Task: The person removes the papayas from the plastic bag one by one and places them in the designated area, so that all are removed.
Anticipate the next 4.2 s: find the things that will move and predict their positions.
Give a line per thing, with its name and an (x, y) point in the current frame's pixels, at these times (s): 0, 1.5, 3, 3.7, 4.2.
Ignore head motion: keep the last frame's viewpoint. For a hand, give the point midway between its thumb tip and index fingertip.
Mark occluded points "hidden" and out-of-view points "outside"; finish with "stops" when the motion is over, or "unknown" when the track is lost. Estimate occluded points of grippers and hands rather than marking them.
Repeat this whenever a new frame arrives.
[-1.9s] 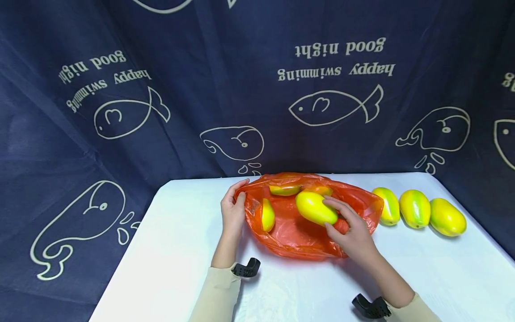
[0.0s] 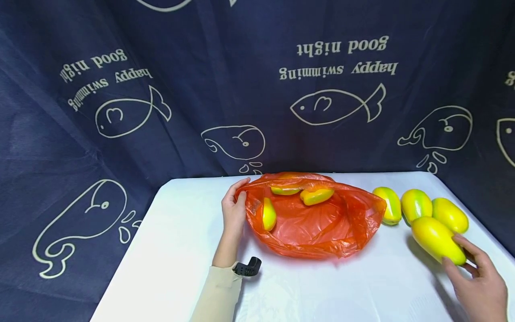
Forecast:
yellow-green papaya: (438, 241) (441, 252) stops
right hand: (457, 248) (463, 256) (371, 221) (337, 207) (331, 198)

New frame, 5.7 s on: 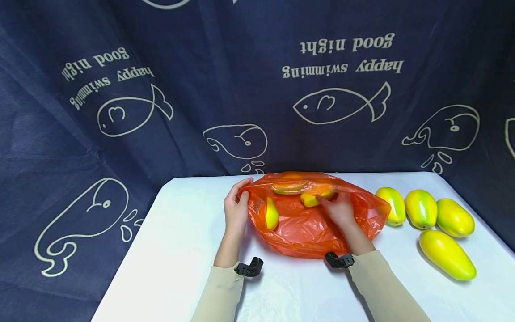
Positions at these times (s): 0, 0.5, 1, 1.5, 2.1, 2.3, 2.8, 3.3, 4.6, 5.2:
yellow-green papaya: (317, 195) (316, 198) (318, 202) (330, 207) (353, 215) (363, 218) (388, 225) (399, 232) (402, 248) (403, 248)
right hand: (327, 192) (326, 194) (328, 196) (338, 196) (360, 204) (372, 206) (398, 214) (407, 219) (404, 232) (408, 230)

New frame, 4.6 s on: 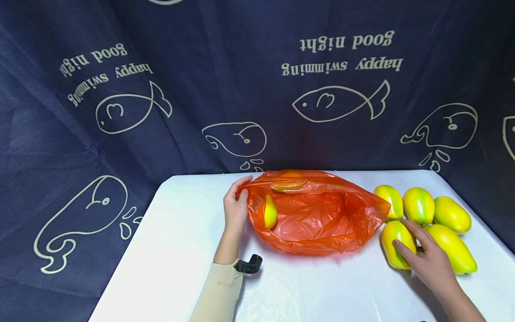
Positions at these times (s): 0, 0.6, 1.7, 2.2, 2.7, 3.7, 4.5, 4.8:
right hand: (402, 229) (405, 227) (372, 217) (336, 214) (306, 213) (275, 208) (269, 209) (269, 210)

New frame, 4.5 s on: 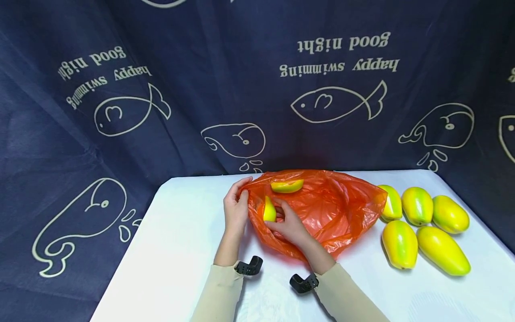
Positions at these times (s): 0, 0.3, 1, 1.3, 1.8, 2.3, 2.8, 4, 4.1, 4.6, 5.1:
yellow-green papaya: (268, 210) (269, 210) (272, 211) (277, 210) (292, 209) (307, 215) (335, 222) (475, 230) (482, 232) (488, 251) (484, 259)
right hand: (269, 210) (268, 210) (275, 212) (281, 211) (297, 212) (314, 220) (343, 223) (489, 234) (495, 236) (507, 255) (500, 257)

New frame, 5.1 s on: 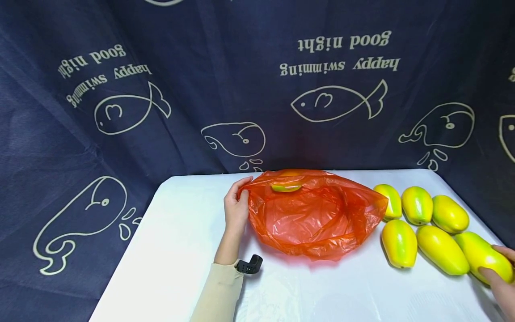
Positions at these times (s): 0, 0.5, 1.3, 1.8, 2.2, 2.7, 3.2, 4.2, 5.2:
right hand: (500, 256) (495, 252) (496, 241) (441, 213) (375, 209) (332, 197) (314, 191) (296, 188) (294, 187)

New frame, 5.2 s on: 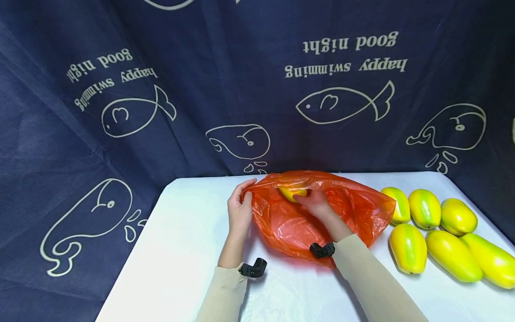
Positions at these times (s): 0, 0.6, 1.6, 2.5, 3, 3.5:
yellow-green papaya: (293, 191) (300, 196) (376, 228) (440, 278) (446, 287) (451, 295)
right hand: (299, 190) (311, 197) (396, 226) (465, 272) unknown

